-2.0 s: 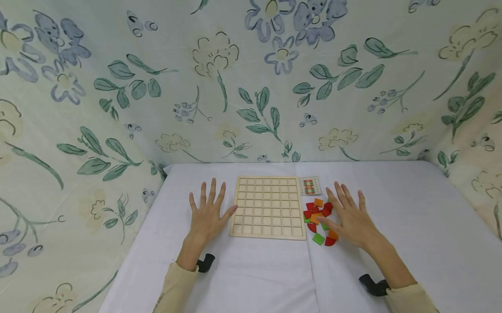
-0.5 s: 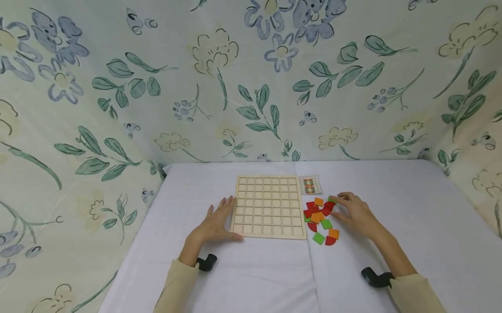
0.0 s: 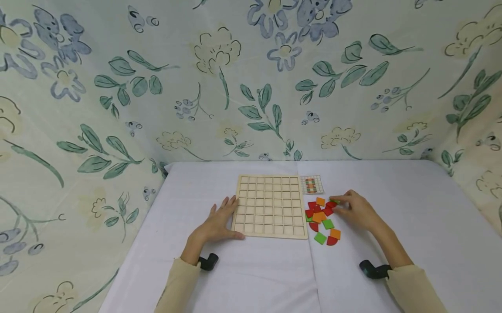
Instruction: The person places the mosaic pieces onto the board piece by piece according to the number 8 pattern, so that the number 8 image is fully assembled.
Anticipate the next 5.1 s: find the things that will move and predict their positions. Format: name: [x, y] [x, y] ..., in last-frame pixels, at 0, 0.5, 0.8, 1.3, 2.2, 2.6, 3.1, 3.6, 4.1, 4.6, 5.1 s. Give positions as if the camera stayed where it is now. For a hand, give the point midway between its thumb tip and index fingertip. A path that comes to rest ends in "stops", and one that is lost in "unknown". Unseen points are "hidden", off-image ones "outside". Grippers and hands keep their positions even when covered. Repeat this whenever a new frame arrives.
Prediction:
red quarter-circle mosaic piece: [330, 205] [330, 204] [330, 204] [330, 205] [327, 203] [307, 195] [282, 189] [279, 187] stops
right hand: [336, 206] [336, 205] [337, 205] [336, 207] [331, 205] [312, 197] [286, 191] [283, 189] [280, 188] [282, 188] [313, 193]

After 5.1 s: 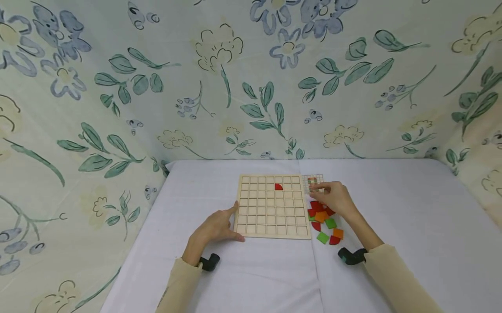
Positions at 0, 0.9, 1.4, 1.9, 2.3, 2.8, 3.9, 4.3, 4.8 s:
orange square mosaic piece: [323, 200] [323, 200] [322, 200] [324, 200] [323, 199] [322, 201] [293, 191] [275, 189] [274, 187]
right hand: [315, 192] [333, 201] [331, 201] [332, 201] [331, 201] [329, 203] [299, 192] [281, 189] [279, 187]

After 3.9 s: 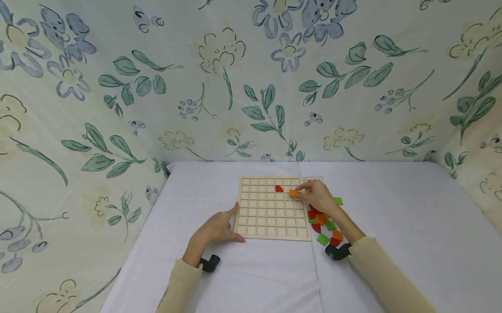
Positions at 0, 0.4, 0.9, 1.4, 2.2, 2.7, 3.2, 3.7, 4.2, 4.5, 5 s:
orange square mosaic piece: [293, 193] [276, 190] [274, 189] stops
right hand: [299, 194] [281, 190] [279, 189] [277, 188] [283, 188] [318, 196] [324, 205] [319, 205] stops

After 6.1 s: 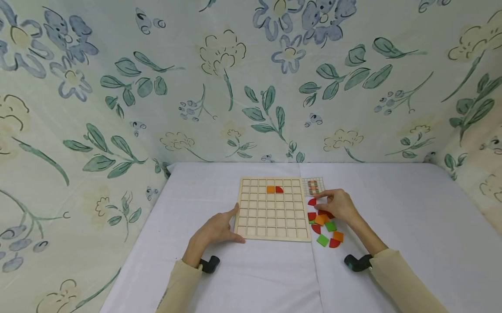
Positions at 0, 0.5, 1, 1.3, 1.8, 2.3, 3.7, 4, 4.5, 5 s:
red quarter-circle mosaic piece: [312, 203] [305, 197] [275, 191] [267, 190] [263, 189] stops
right hand: [320, 202] [312, 198] [282, 193] [273, 191] [270, 190] [269, 190] [292, 193] [317, 196] [340, 200] [346, 202]

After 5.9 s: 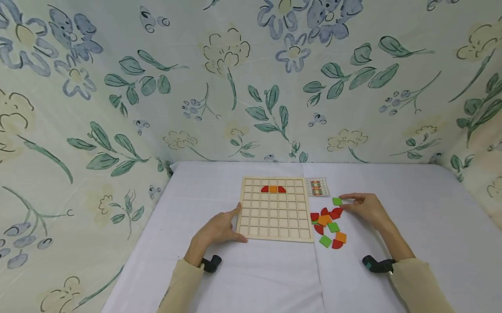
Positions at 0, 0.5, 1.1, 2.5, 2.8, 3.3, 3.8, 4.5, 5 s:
green square mosaic piece: [337, 201] [335, 197] [310, 193] [286, 197] stops
right hand: [347, 203] [345, 198] [319, 194] [293, 197] [292, 197] [289, 197] [297, 196] [334, 207] [346, 213]

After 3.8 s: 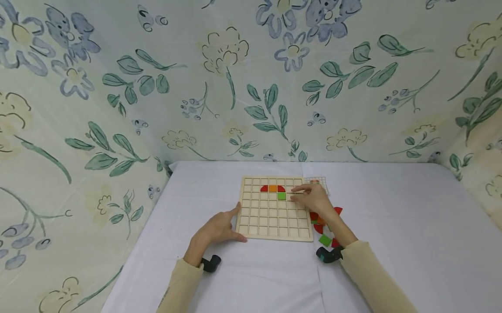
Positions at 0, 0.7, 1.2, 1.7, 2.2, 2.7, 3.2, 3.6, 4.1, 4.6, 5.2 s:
red quarter-circle mosaic piece: hidden hidden [336, 210] [337, 210] [341, 207] [343, 207] [344, 208] [343, 210] [340, 208] [307, 202] [284, 203]
right hand: [296, 195] [333, 206] [345, 212] [346, 211] [347, 208] [348, 209] [349, 210] [348, 210] [345, 208] [311, 203] [288, 203]

